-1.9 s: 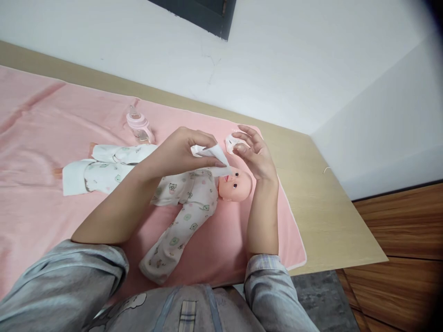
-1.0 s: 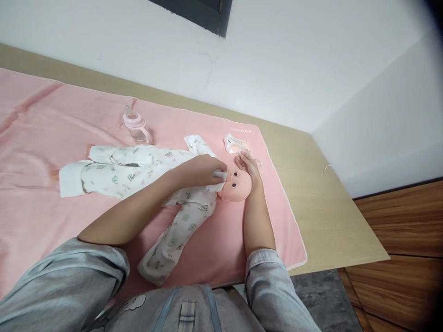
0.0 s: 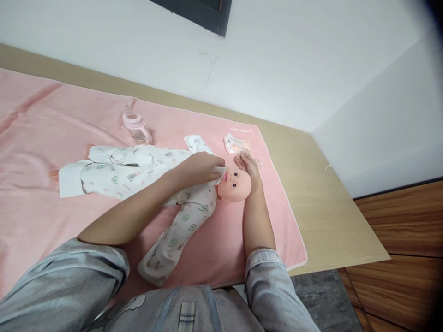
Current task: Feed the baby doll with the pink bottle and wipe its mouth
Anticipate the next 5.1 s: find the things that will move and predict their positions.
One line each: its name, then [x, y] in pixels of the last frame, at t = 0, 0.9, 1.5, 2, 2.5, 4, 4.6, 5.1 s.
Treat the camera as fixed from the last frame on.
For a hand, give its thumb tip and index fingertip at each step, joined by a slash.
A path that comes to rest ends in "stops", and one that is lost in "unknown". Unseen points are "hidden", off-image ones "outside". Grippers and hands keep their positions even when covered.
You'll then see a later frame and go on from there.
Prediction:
left hand: [217, 172]/[213, 176] [220, 168]/[222, 172] [223, 173]/[224, 178] [223, 170]/[222, 174] [218, 176]/[215, 180] [219, 169]/[222, 173] [221, 173]/[227, 177] [221, 170]/[227, 173]

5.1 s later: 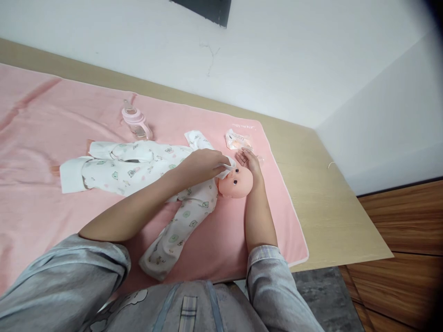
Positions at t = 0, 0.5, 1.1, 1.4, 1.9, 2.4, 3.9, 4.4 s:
white tissue: [227, 168] [214, 146] [211, 143] [234, 141] [247, 137] [242, 140] [242, 140] hidden
pink baby bottle: [136, 122] [136, 122] [136, 122] [136, 122] [136, 122] [132, 121] [197, 123] [215, 135]
clear bottle cap: hidden hidden hidden hidden [260, 144] [260, 147] [278, 133] [230, 126]
left hand: [222, 166]/[228, 169] [207, 145]/[215, 148] [203, 137]/[208, 138] [190, 126]/[193, 115] [125, 113]/[102, 87] [141, 126]/[124, 101] [197, 137]/[201, 105] [218, 150]/[218, 119]
right hand: [243, 150]/[244, 149] [249, 145]/[248, 143] [214, 152]/[207, 148] [245, 141]/[239, 137] [253, 139]/[254, 131] [265, 146]/[263, 140] [272, 132]/[289, 124] [214, 138]/[246, 101]

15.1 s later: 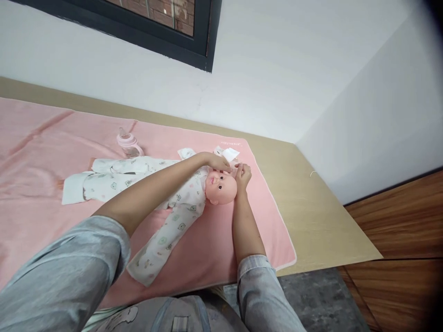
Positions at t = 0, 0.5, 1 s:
right hand: [242, 164]/[235, 168] [237, 162]/[229, 168] [209, 179]/[223, 178]

